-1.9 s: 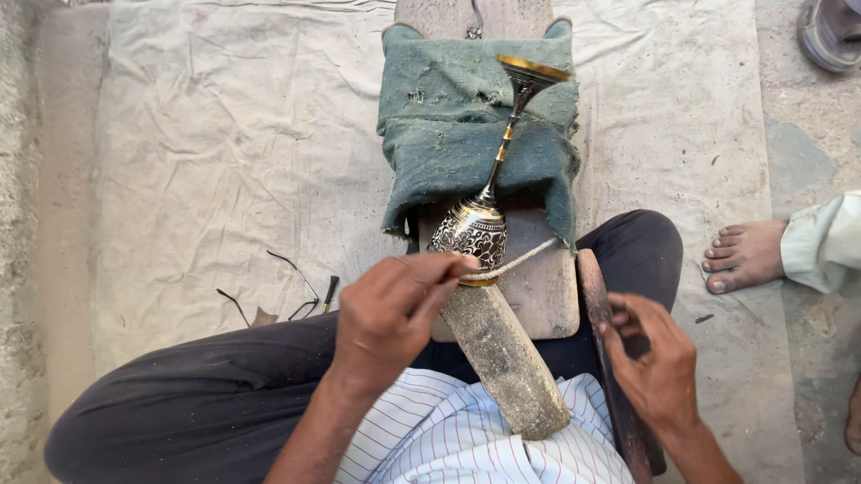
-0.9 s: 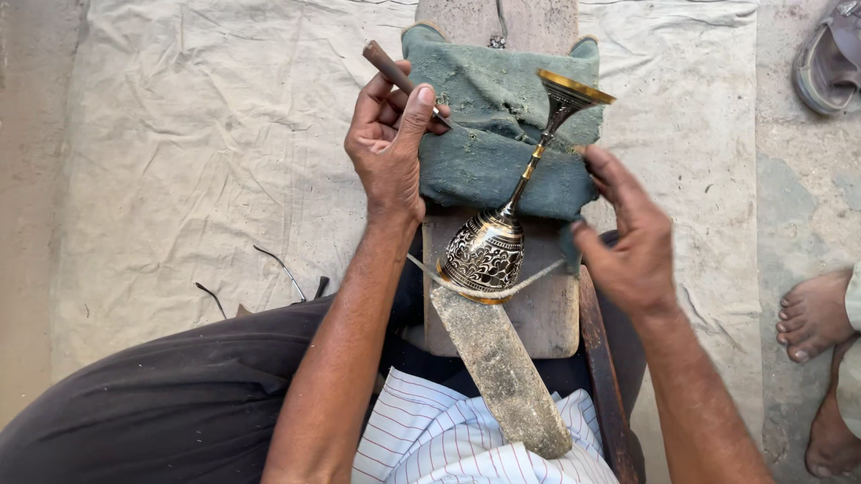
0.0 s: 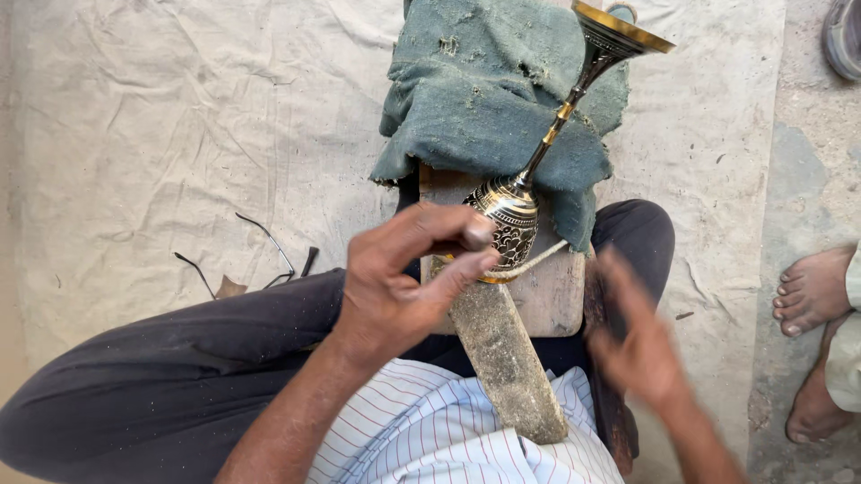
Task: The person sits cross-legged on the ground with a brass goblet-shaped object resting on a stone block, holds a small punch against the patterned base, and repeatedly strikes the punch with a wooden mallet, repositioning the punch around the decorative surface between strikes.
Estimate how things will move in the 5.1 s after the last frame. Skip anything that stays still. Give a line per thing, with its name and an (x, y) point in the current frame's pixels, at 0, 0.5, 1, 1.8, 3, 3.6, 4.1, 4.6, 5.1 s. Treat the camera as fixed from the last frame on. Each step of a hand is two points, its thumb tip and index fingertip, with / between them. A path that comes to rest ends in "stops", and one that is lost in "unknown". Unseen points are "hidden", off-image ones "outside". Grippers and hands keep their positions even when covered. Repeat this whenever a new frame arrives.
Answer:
small brown punch: (475, 237) (476, 219) (496, 228) (502, 222) (509, 217) (527, 218) (528, 222) (462, 213) hidden
dark wooden mallet stick: (607, 370) (805, 253) (669, 215) (740, 150) (680, 225) (814, 185) (715, 226) (765, 168) (599, 185)
left hand: (491, 264)/(487, 223) (499, 244)/(472, 194) (515, 249)/(496, 202) (512, 248)/(503, 197) (510, 241)/(515, 183) (515, 250)/(528, 197) (512, 251)/(533, 198) (488, 235)/(459, 185) (473, 222)/(448, 201)
right hand: (596, 326)/(606, 252) (684, 339)/(697, 294) (799, 271)/(778, 195) (784, 254)/(791, 176) (784, 285)/(770, 219) (766, 257)/(789, 219) (785, 274)/(786, 224) (772, 243)/(789, 184) (787, 221)/(730, 135)

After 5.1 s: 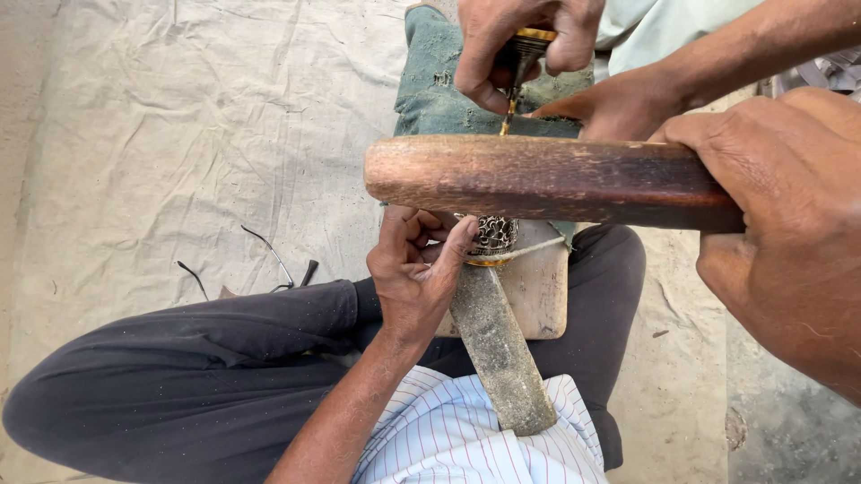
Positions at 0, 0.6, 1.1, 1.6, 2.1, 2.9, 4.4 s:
small brown punch: hidden hidden (346, 220) (425, 217) (466, 276) (509, 306) (464, 245)
dark wooden mallet stick: (572, 181) (540, 186) (530, 220) (718, 395) (593, 359) (596, 366) hidden
engraved brass goblet: (503, 134) (503, 134) (503, 134) (503, 134) (503, 134) (503, 134) (533, 188)
worn green cloth pad: (471, 105) (471, 105) (471, 105) (471, 105) (471, 105) (471, 105) (499, 121)
white rope loop: (509, 255) (509, 255) (509, 255) (509, 255) (509, 260) (550, 290) (524, 252)
left hand: (467, 228)/(446, 210) (449, 227)/(422, 206) (394, 232)/(359, 215) (429, 234)/(433, 210) (481, 263)/(479, 262) (523, 288)/(521, 268) (456, 234)/(457, 216)
right hand: (719, 219)/(670, 148) (715, 223)/(648, 136) (682, 263)/(631, 163) (668, 362)/(683, 349) (577, 393)/(614, 352) (571, 382)/(606, 350) (486, 252)/(547, 197)

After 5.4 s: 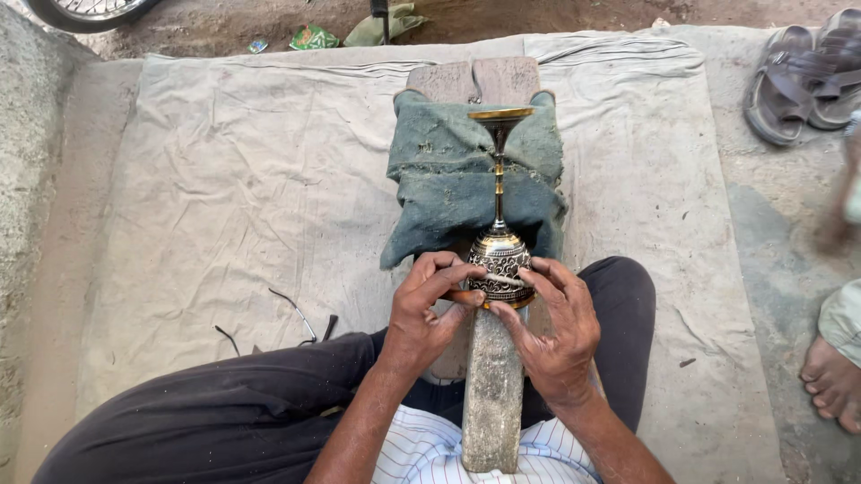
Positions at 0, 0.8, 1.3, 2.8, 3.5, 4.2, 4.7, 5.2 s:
small brown punch: (464, 296) (457, 269) (518, 255) (522, 247) (522, 256) (544, 253) (547, 258) (535, 247)
dark wooden mallet stick: hidden (587, 378) (635, 368) (624, 358) (705, 340) (683, 277) (791, 269) outside
white rope loop: (500, 278) (525, 294) stops
left hand: (476, 304)/(479, 273) (482, 274)/(489, 243) (511, 283)/(528, 242) (521, 282)/(525, 243) (512, 282)/(529, 244) (532, 285)/(546, 237) (531, 286)/(544, 246) (521, 280)/(532, 231)
right hand: (492, 309)/(523, 272) (573, 430)/(585, 358) (600, 398)/(608, 355) (595, 357)/(605, 351) (624, 387)/(647, 358) (717, 337)/(719, 304) (718, 306)/(739, 270) (840, 360)/outside

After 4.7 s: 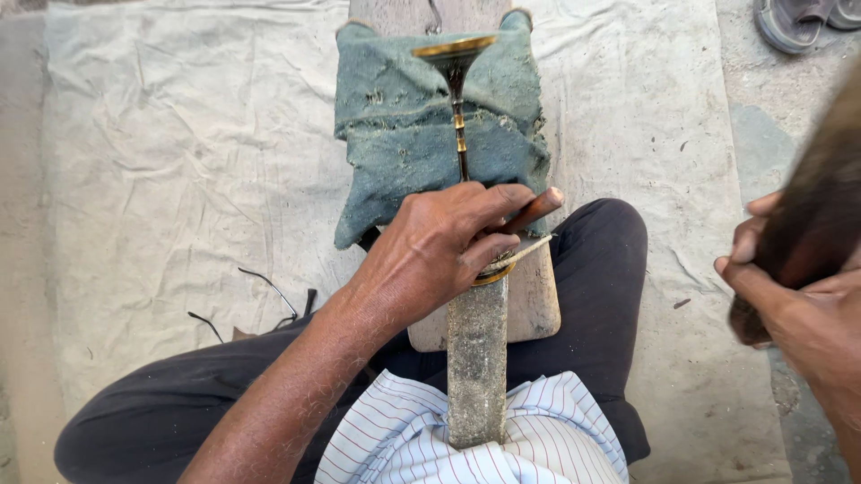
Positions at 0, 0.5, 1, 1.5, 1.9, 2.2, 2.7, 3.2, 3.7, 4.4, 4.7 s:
small brown punch: (531, 214) (516, 202) (510, 206) (515, 200) (520, 208) (519, 209) (518, 215) (518, 215) (521, 218) (517, 212) (525, 235)
dark wooden mallet stick: (811, 202) outside (631, 371) (740, 185) (696, 190) (672, 205) (774, 241) (790, 220) (699, 202) (746, 189) (691, 240)
left hand: (515, 246)/(526, 201) (503, 241)/(512, 184) (495, 244)/(507, 192) (505, 240)/(513, 182) (505, 246)/(512, 191) (501, 248)/(511, 194) (501, 249)/(508, 200) (504, 249)/(510, 209) (504, 254)/(514, 200) (502, 249)/(514, 198) (512, 254)/(529, 211)
right hand: (725, 249)/(751, 207) (851, 291)/outside (678, 388)/(648, 338) (711, 266)/(717, 223) (725, 261)/(727, 215) (737, 266)/(733, 215) (725, 251)/(727, 219) (750, 259)/(760, 240) (723, 265)/(722, 244) (734, 258)/(737, 233) (735, 275)/(743, 244)

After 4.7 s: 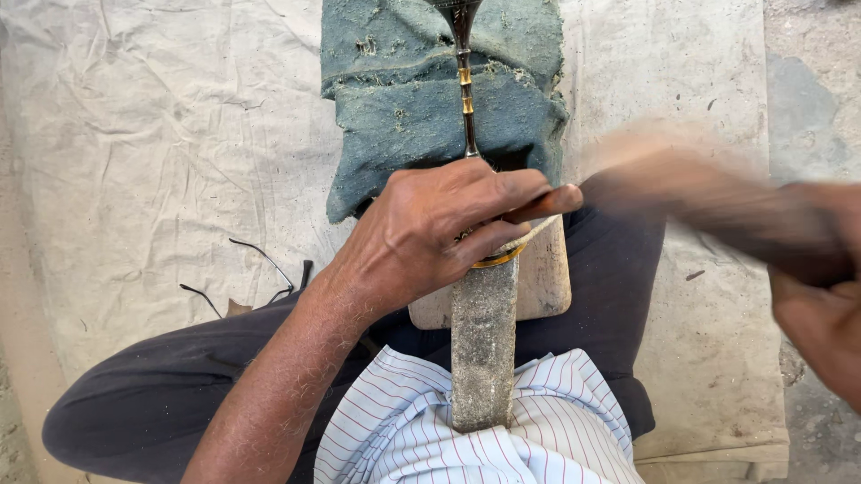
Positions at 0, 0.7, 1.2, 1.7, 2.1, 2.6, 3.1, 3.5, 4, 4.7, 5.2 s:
small brown punch: (541, 207) (529, 175) (513, 169) (518, 161) (520, 153) (523, 156) (532, 157) (531, 161) (525, 155) (537, 171) (433, 201)
dark wooden mallet stick: (720, 208) (768, 210) (804, 132) (690, 137) (825, 97) (713, 117) (814, 165) (730, 121) (760, 121) (839, 177) (792, 145)
left hand: (525, 229)/(547, 180) (522, 218)/(537, 148) (514, 206)/(518, 148) (514, 209)/(520, 141) (516, 202)/(527, 132) (506, 202)/(518, 135) (516, 201)/(529, 128) (514, 205)/(529, 133) (514, 209)/(526, 147) (521, 213)/(535, 149) (462, 225)/(427, 175)
right hand: (766, 247)/(781, 214) (668, 278)/(686, 249) (723, 238)/(739, 192) (769, 198)/(762, 141) (764, 180)/(776, 132) (762, 208)/(757, 167) (743, 210)/(740, 168) (752, 208)/(736, 164) (757, 213)/(749, 183) (769, 194)/(781, 145) (718, 233)/(750, 173)

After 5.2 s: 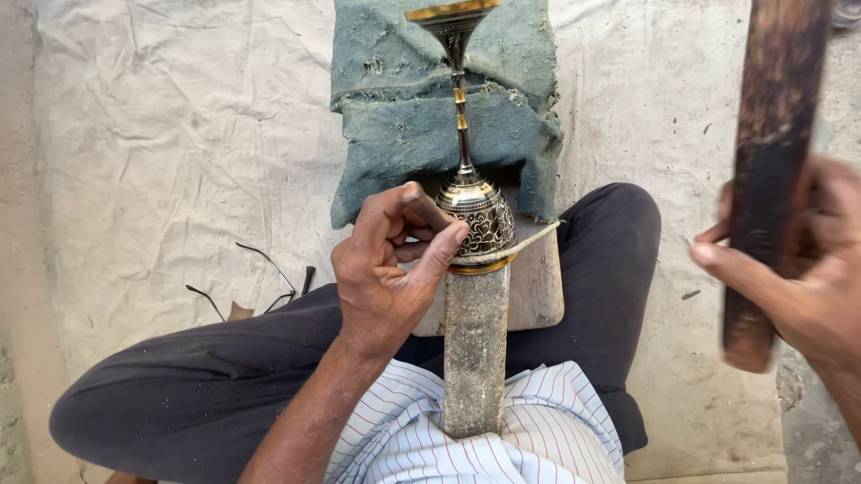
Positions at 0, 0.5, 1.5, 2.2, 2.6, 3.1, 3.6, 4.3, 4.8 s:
small brown punch: (430, 211) (431, 225) (468, 215) (429, 180) (471, 192) (487, 193) (512, 201) (483, 214) (484, 201)
dark wooden mallet stick: (774, 168) (482, 112) (642, 179) outside (669, 135) outside (701, 194) (671, 180) (579, 131)
left hand: (457, 235)/(425, 187) (467, 232)/(430, 205) (494, 231)/(471, 199) (453, 207)/(442, 170) (480, 226)/(473, 168) (500, 229)/(488, 168) (512, 232)/(508, 176) (506, 228)/(484, 191) (500, 225)/(486, 180)
right hand: (705, 250)/(735, 193) (721, 149)/(674, 86) (796, 230)/(763, 155) outside (655, 254)/(674, 211) (710, 248)/(749, 220) (757, 266)/(775, 239) (803, 230)/(789, 162) (717, 213)/(698, 143)

